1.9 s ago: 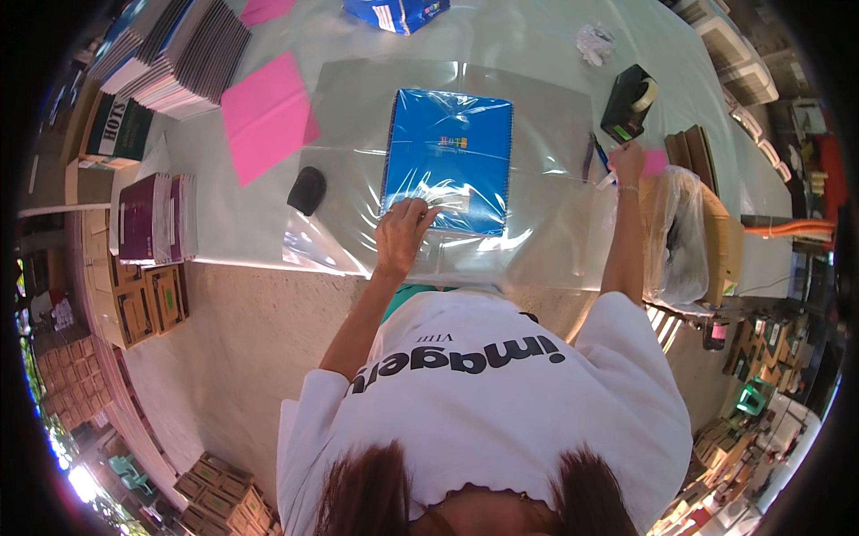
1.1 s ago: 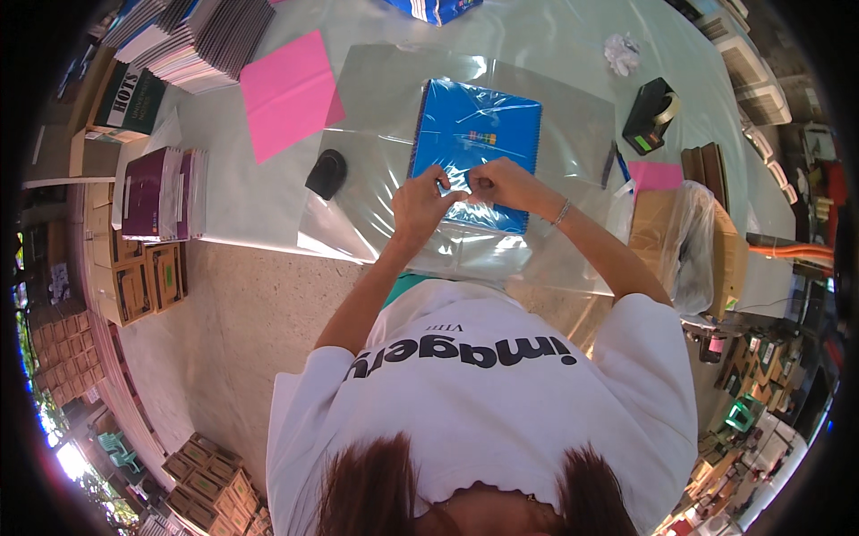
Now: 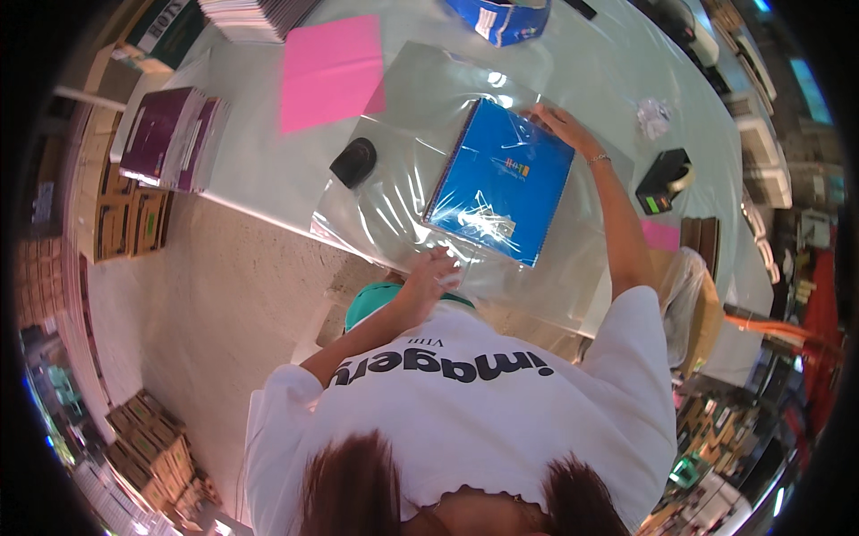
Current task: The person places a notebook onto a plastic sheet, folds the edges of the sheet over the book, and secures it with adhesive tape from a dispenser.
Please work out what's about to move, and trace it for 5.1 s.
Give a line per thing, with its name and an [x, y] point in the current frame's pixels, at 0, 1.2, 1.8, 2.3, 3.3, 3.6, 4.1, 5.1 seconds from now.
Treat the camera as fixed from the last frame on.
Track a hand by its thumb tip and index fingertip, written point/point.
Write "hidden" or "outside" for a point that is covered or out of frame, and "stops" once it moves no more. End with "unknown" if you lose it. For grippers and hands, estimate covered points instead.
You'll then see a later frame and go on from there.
plastic-wrapped notebook bundle with blue and purple covers: [499, 182] [143, 132] [155, 138] [163, 139] [148, 139] stops
stack of blue spiral notebooks: outside outside outside outside outside outside [203, 2] [535, 217]
left hand: [447, 259]/[452, 244] [109, 190]/[133, 152] [105, 171]/[126, 154] [108, 181]/[135, 160] [159, 12]/outside unknown
right hand: [536, 112]/[530, 111] [191, 98]/[138, 122] [186, 130]/[198, 104] [177, 129]/[216, 113] outside outside outside [542, 253]/[562, 228]

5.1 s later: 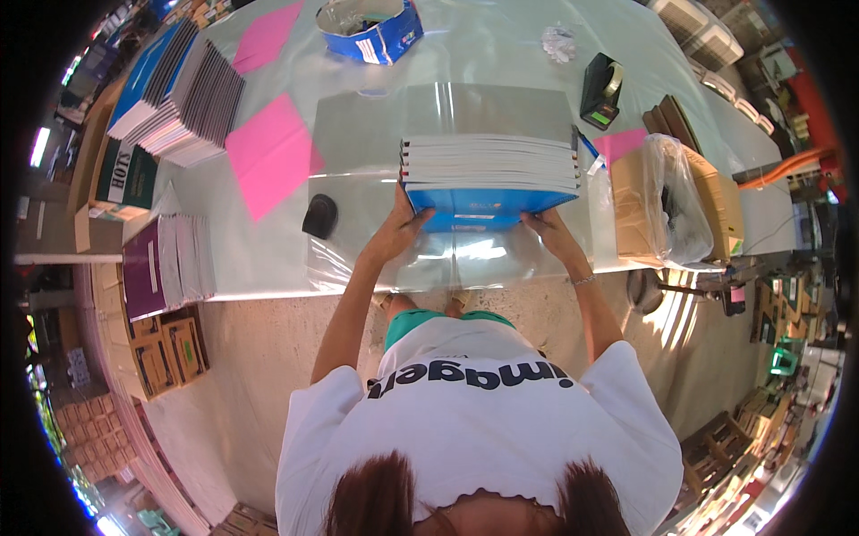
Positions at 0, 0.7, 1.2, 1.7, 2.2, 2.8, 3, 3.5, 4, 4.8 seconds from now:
stack of blue spiral notebooks: [489, 185] [452, 162] [454, 172] stops
clear plastic sheet: [454, 188] [454, 188] [454, 188] [454, 188] [450, 186] [442, 190] [442, 190] [437, 189] [436, 188] [427, 191]
black stone paperweight: [319, 216] [319, 216] [319, 216] [319, 216] [319, 216] [294, 217] [283, 227] [276, 242] [276, 250] [333, 244]
left hand: [430, 213]/[415, 165] [411, 157]/[405, 157] [413, 169]/[409, 165] [414, 170]/[404, 164] [340, 183]/[318, 175] [313, 223]/[284, 217] [299, 232]/[275, 229] [289, 247]/[273, 244] [288, 257]/[273, 252] [351, 248]/[316, 233]
right hand: [520, 215]/[527, 184] [498, 166]/[493, 164] [495, 171]/[494, 167] [494, 171]/[499, 166] [559, 184]/[575, 177] [341, 276]/[340, 260] [344, 263]/[343, 259] [344, 267]/[346, 264] [346, 257]/[346, 257] [379, 216]/[373, 220]

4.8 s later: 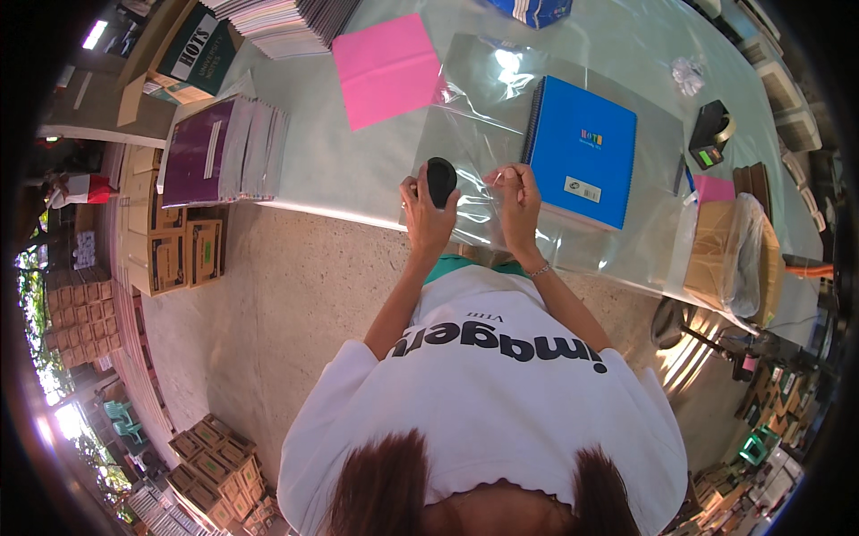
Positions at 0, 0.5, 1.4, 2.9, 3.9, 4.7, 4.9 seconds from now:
clear plastic sheet: [561, 163] [572, 164] [583, 174] [587, 164] [581, 156] stops
left hand: [454, 191]/[422, 163] [459, 139]/[432, 116] [435, 150]/[438, 143] [495, 93]/[479, 99] [583, 132]/[575, 141] [564, 176]/[578, 122] [578, 189]/[587, 123]
right hand: [509, 170]/[498, 171] [581, 204]/[586, 192] [660, 245]/[667, 249] [675, 178]/[667, 165] [593, 144]/[591, 153] [602, 135]/[599, 143] [600, 135]/[597, 143]

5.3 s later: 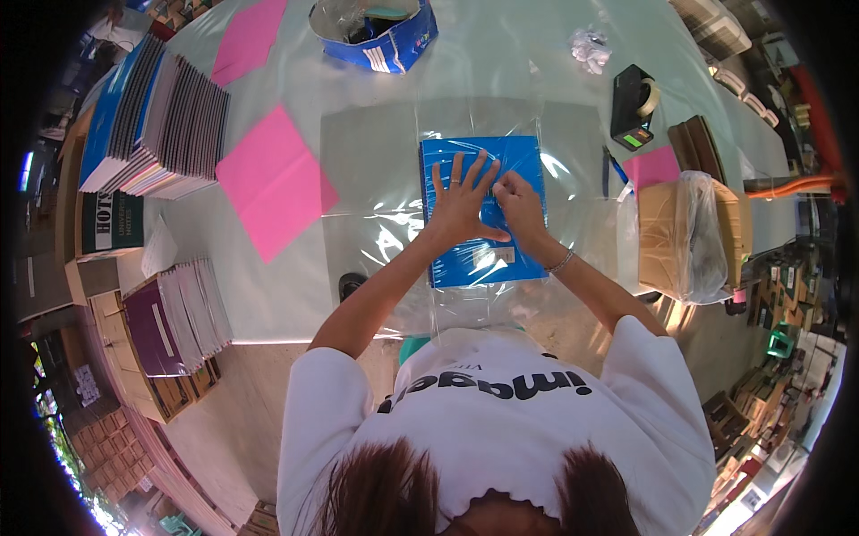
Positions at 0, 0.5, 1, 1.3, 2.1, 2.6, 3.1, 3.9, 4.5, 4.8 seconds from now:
clear plastic sheet: [485, 214] [483, 210] [480, 210] [476, 208] [461, 207] [471, 210] [483, 212] stops
piece of clear tape: hidden hidden hidden hidden [635, 113] [604, 144] [469, 187] hidden hidden hidden
left hand: [505, 243]/[495, 163] [505, 240]/[492, 160] [480, 208]/[469, 167] [463, 210]/[454, 180] [459, 212]/[443, 179] unknown
right hand: [496, 186]/[498, 190] [508, 196]/[497, 191] [481, 218]/[476, 177] [476, 214]/[471, 174] [632, 115]/[631, 120] [599, 150]/[603, 151] [466, 192]/[474, 189] [516, 114]/[518, 98] [532, 129]/[551, 108] [515, 153]/[539, 120]

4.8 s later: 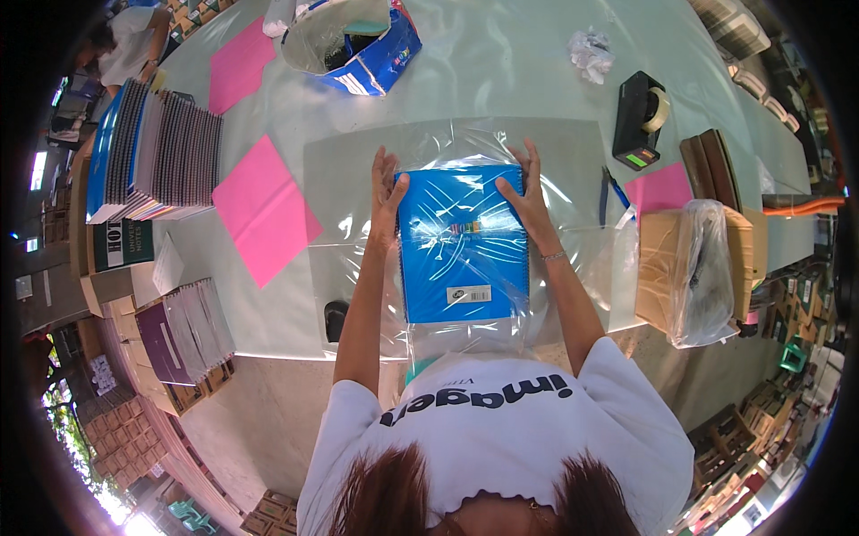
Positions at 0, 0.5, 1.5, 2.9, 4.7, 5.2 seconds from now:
left hand: [408, 175]/[383, 148] [423, 140]/[407, 147] [421, 175]/[421, 167] [487, 177]/[470, 154] [445, 169]/[425, 152] [449, 174]/[443, 165]
right hand: [498, 182]/[530, 141] [499, 176]/[541, 137] [491, 172]/[491, 163] [484, 153]/[487, 153] [460, 146]/[455, 145] [478, 161]/[469, 145]

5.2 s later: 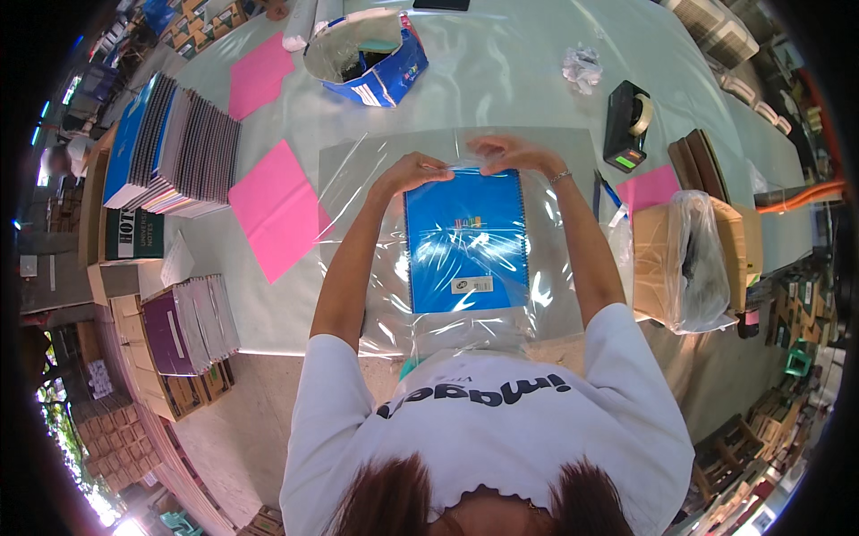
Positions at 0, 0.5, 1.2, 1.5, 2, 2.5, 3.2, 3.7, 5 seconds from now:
clear plastic sheet: [467, 245] [464, 248] [463, 248] [462, 248] [467, 250] [475, 247] [464, 261] [465, 264] [467, 257]
piece of clear tape: hidden hidden [630, 137] [618, 158] [478, 186] [476, 183] hidden hidden hidden
left hand: [451, 178]/[446, 173] [449, 174]/[456, 167] [444, 209]/[461, 181] [440, 211]/[460, 184] [452, 216]/[464, 188] [464, 188]/[465, 165] [426, 338]/[428, 319] [398, 300]/[421, 274] [431, 329]/[445, 304]
right hand: [478, 167]/[469, 153] [489, 175]/[483, 164] [634, 133]/[632, 138] [624, 153]/[622, 158] [487, 176]/[490, 182] [470, 179]/[485, 188] [511, 338]/[494, 321] [557, 288]/[545, 264] [516, 305]/[502, 261]

